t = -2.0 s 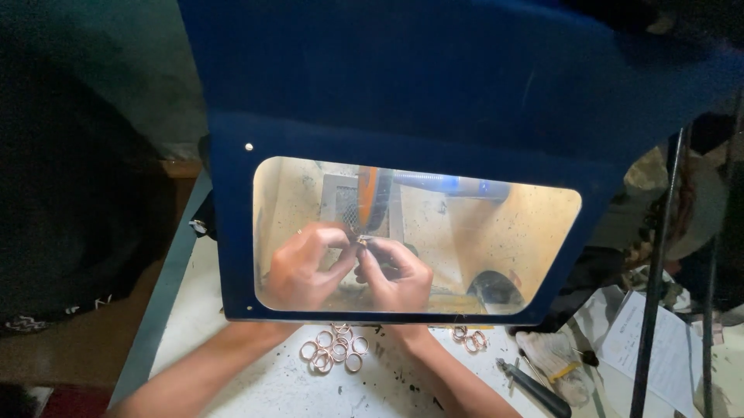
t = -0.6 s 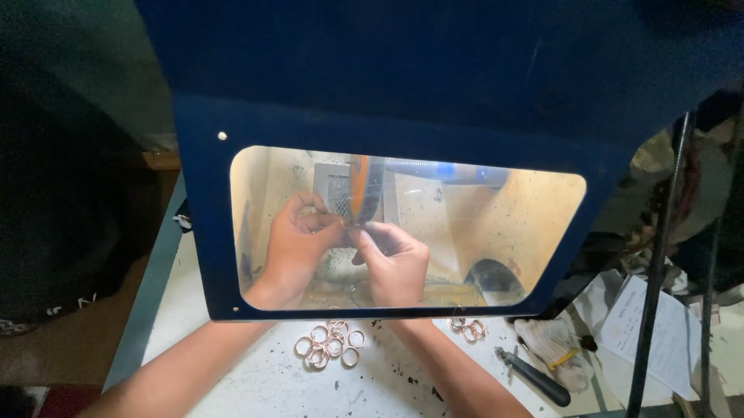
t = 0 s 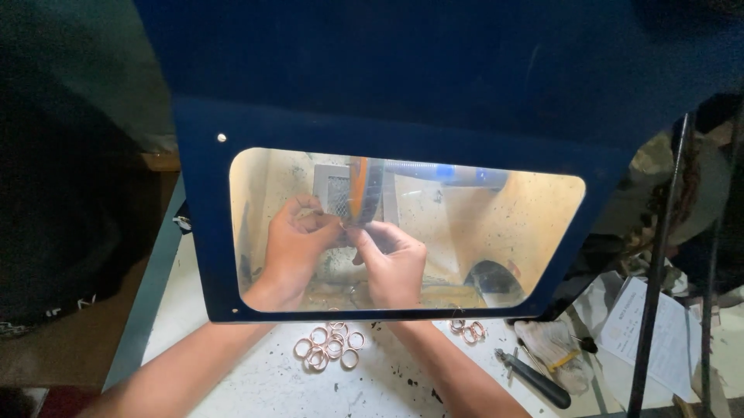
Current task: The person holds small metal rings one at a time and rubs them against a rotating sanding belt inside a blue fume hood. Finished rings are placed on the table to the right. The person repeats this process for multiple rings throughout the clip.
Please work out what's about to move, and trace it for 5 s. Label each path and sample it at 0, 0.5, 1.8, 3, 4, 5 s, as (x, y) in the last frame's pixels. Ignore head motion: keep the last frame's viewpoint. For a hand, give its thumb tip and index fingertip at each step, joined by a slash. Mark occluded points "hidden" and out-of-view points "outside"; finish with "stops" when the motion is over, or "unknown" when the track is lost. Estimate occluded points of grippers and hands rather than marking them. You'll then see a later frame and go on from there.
small rose-gold metal ring: (349, 230) (350, 229) (358, 236) (357, 231) (355, 229) (361, 249)
left hand: (348, 222)/(326, 208) (346, 233)/(321, 226) (354, 241)/(326, 228) (357, 228)/(333, 217) (358, 227)/(329, 220) (352, 262)/(332, 268)
right hand: (348, 227)/(351, 221) (356, 239)/(352, 234) (362, 247)/(358, 242) (353, 231)/(356, 226) (360, 231)/(361, 222) (364, 254)/(362, 238)

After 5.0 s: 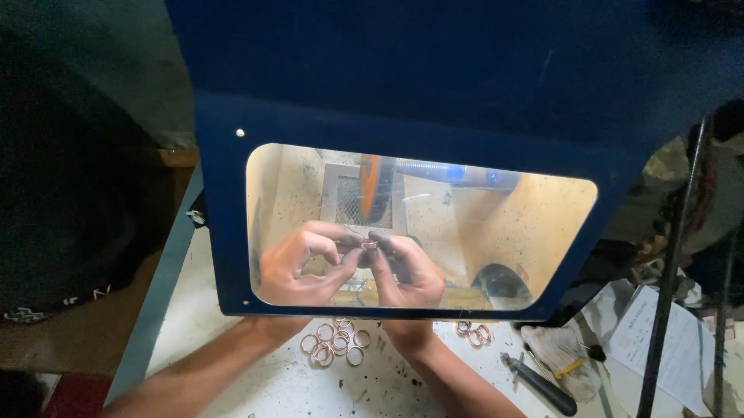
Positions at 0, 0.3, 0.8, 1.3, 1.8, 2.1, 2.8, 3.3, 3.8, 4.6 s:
small rose-gold metal ring: (369, 245) (369, 244) (364, 227) (361, 223) (360, 222) (361, 222) (369, 245) (370, 246) (373, 245) (366, 228)
left hand: (360, 257)/(340, 263) (358, 253)/(339, 256) (359, 230)/(333, 221) (358, 226)/(329, 219) (354, 226)/(325, 221) (356, 229)/(330, 230) (363, 256)/(339, 257) (364, 258)/(343, 257) (368, 259)/(344, 255) (361, 226)/(337, 217)
right hand: (371, 250)/(371, 234) (371, 247)/(365, 236) (365, 230)/(362, 219) (364, 228)/(360, 217) (360, 227)/(357, 218) (364, 227)/(359, 217) (370, 249)/(371, 234) (371, 249)/(368, 237) (376, 249)/(366, 237) (368, 233)/(369, 225)

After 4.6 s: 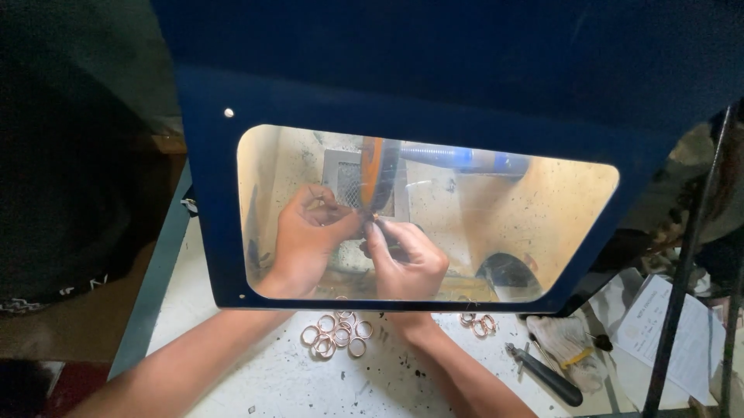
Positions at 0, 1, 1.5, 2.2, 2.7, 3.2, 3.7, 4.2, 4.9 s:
left hand: (363, 214)/(338, 205) (364, 210)/(343, 201) (359, 226)/(334, 217) (360, 221)/(336, 211) (360, 218)/(336, 207) (362, 227)/(335, 217) (369, 233)/(339, 226) (360, 216)/(331, 206) (366, 214)/(341, 201)
right hand: (370, 222)/(372, 214) (368, 215)/(369, 212) (372, 225)/(364, 222) (372, 221)/(367, 210) (371, 216)/(364, 204) (374, 220)/(367, 211) (377, 228)/(377, 214) (364, 219)/(368, 206) (357, 232)/(368, 219)

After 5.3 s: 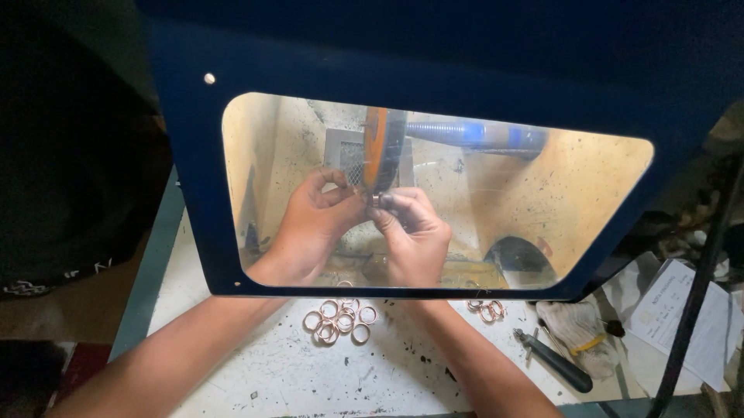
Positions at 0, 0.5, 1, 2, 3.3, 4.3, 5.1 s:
small rose-gold metal ring: (374, 201) (371, 201) (375, 198) (374, 200) (410, 327) (430, 335) (462, 321)
left hand: (372, 198)/(351, 181) (368, 200)/(348, 185) (371, 198)/(353, 184) (373, 197)/(357, 189) (349, 200)/(338, 201) (351, 203)/(336, 203) (353, 210)/(343, 211)
right hand: (369, 204)/(375, 197) (361, 210)/(371, 196) (373, 199)/(374, 196) (370, 204)/(375, 196) (409, 342)/(420, 314) (430, 352)/(433, 325) (369, 324)/(365, 306)

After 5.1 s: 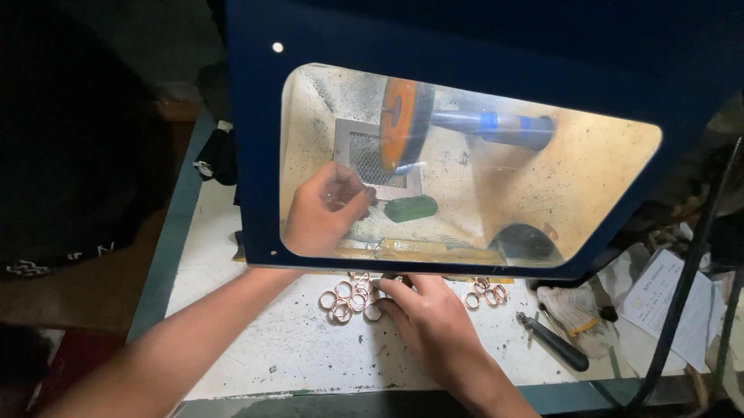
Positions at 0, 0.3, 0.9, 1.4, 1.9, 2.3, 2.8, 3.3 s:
left hand: (371, 193)/(362, 194) (373, 194)/(362, 195) (368, 197)/(363, 190) (380, 192)/(374, 169) (392, 184)/(385, 175) (384, 164)/(389, 163) (387, 190)/(390, 176) (393, 184)/(387, 184)
right hand: (382, 303)/(378, 286) (383, 303)/(380, 288) (363, 275)/(371, 278) (376, 193)/(384, 187) (382, 194)/(384, 178) (381, 190)/(378, 167) (378, 210)/(381, 184) (395, 191)/(382, 181)

